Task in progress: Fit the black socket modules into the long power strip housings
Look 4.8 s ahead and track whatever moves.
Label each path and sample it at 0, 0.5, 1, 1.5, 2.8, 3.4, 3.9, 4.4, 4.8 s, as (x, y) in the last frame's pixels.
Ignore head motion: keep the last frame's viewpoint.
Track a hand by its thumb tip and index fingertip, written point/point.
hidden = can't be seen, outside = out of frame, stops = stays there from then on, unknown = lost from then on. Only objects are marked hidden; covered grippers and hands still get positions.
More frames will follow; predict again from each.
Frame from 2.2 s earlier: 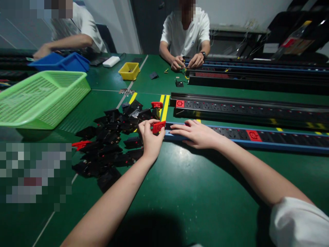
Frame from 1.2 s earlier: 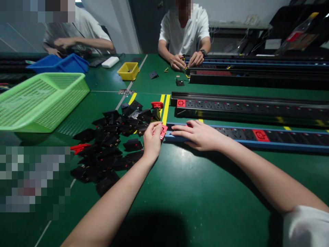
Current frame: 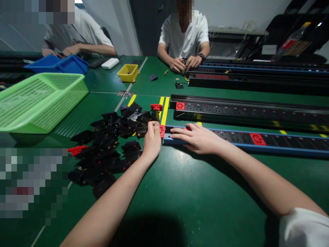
red socket module: (162, 131) (160, 130) (163, 131) (164, 131) (169, 132) (169, 132) (169, 132) hidden hidden
blue power strip with sockets: (247, 139) (247, 139) (247, 139) (247, 139) (247, 139) (247, 139) (247, 139) (304, 145) (316, 147)
left hand: (156, 123)/(159, 126) (155, 123)/(160, 125) (158, 125)/(164, 124) (160, 127)/(164, 126) (141, 107)/(135, 99) (91, 113)/(65, 123) (129, 113)/(110, 107) (186, 142)/(175, 124) (203, 144)/(190, 129)
right hand: (186, 144)/(171, 136) (185, 144)/(171, 136) (186, 143)/(171, 136) (185, 143)/(171, 136) (185, 145)/(171, 137) (185, 145)/(171, 137) (185, 144)/(173, 136) (215, 153)/(206, 143) (275, 141)/(276, 127)

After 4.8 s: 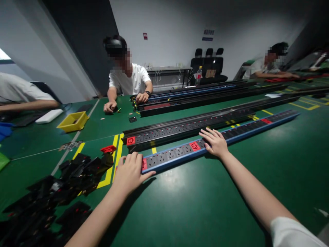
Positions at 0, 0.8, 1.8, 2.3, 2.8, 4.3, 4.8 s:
blue power strip with sockets: (216, 142) (205, 137) (198, 135) (197, 135) (199, 138) stops
long black housing with silver interior: (218, 113) (218, 113) (218, 113) (218, 113) (205, 117) (206, 138) (216, 150)
left hand: (154, 171)/(142, 160) (150, 161)/(141, 152) (151, 158)/(141, 138) (151, 156)/(142, 138) (129, 137)/(134, 136) (112, 182)/(120, 171) (108, 200)/(114, 191)
right hand: (205, 143)/(201, 134) (200, 138)/(195, 126) (197, 134)/(193, 125) stops

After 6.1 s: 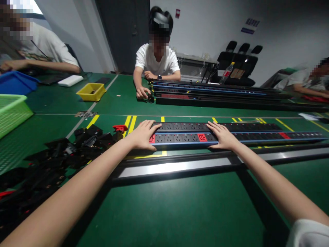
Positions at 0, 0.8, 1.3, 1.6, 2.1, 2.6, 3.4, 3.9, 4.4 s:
blue power strip with sockets: (216, 139) (214, 131) (216, 130) (206, 130) stops
black power strip with sockets: (208, 128) (206, 120) (208, 120) (205, 120) stops
long black housing with silver interior: (224, 162) (224, 162) (224, 162) (214, 163) (214, 157) (209, 151) (201, 150) stops
red socket module: (120, 128) (120, 128) (120, 128) (120, 128) (120, 128) (120, 128) hidden hidden (119, 136)
pile of black socket modules: (59, 165) (59, 165) (59, 165) (59, 165) (59, 165) (59, 165) (85, 158) (83, 157) (89, 158)
left hand: (156, 149)/(161, 124) (158, 140)/(162, 117) (158, 139)/(159, 120) (153, 169)/(149, 151) (71, 217)/(46, 194) unknown
right hand: (208, 147)/(207, 125) (206, 138)/(204, 118) (204, 136)/(201, 118) (180, 175)/(177, 146) (191, 165)/(189, 149) (187, 157)/(185, 143) (105, 130)/(117, 126) (108, 125)/(117, 129) (107, 124)/(116, 130)

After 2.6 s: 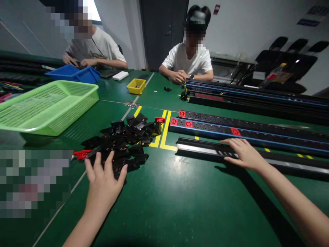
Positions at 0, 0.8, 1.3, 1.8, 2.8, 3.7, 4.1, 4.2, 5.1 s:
long black housing with silver interior: (249, 157) (242, 154) (242, 154) (242, 154) (261, 158) (239, 152) stops
red socket module: (160, 120) hidden hidden (161, 126) (163, 130) stops
pile of black socket modules: (121, 142) (135, 139) (136, 138) (142, 140) (134, 142) stops
right hand: (223, 158)/(220, 144) (153, 119)/(158, 118) (156, 115)/(159, 121) (156, 115)/(158, 121) (193, 149)/(193, 148) (187, 153)/(190, 153) (189, 153)/(189, 150) (189, 152)/(189, 150) (192, 156)/(189, 146)

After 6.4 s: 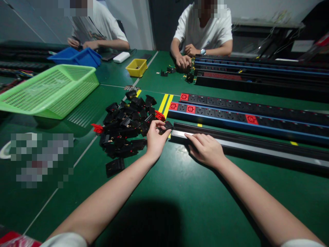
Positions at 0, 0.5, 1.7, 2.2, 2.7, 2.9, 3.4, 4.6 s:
black socket module: (166, 127) (166, 127) (167, 130) (169, 129) (173, 129) (174, 130) (178, 131) (179, 131)
left hand: (170, 130)/(164, 124) (167, 128)/(164, 120) (164, 125)/(166, 121) (167, 123)/(169, 122) (169, 124)/(172, 122) (171, 125)/(172, 120) (179, 129)/(176, 120) (180, 130)/(171, 132)

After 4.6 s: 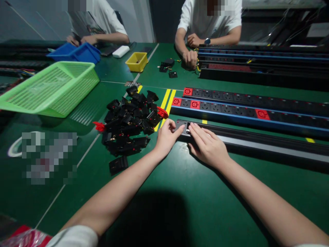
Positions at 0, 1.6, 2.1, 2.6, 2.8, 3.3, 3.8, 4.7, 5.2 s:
red socket module: (162, 113) (162, 113) (162, 113) (162, 113) (162, 113) (162, 111) (170, 118) (169, 122) (169, 124)
black socket module: (182, 128) (207, 134) (208, 133) stops
left hand: (183, 127)/(175, 129) (180, 126)/(180, 127) (180, 125)/(180, 128) (170, 122)/(171, 114) (170, 120)/(169, 110) (173, 123)/(172, 114) (172, 123)/(171, 113) (172, 126)/(168, 116) (175, 128)/(166, 116)
right hand: (192, 144)/(189, 127) (205, 146)/(205, 136) (208, 148)/(206, 133) (211, 149)/(203, 133) stops

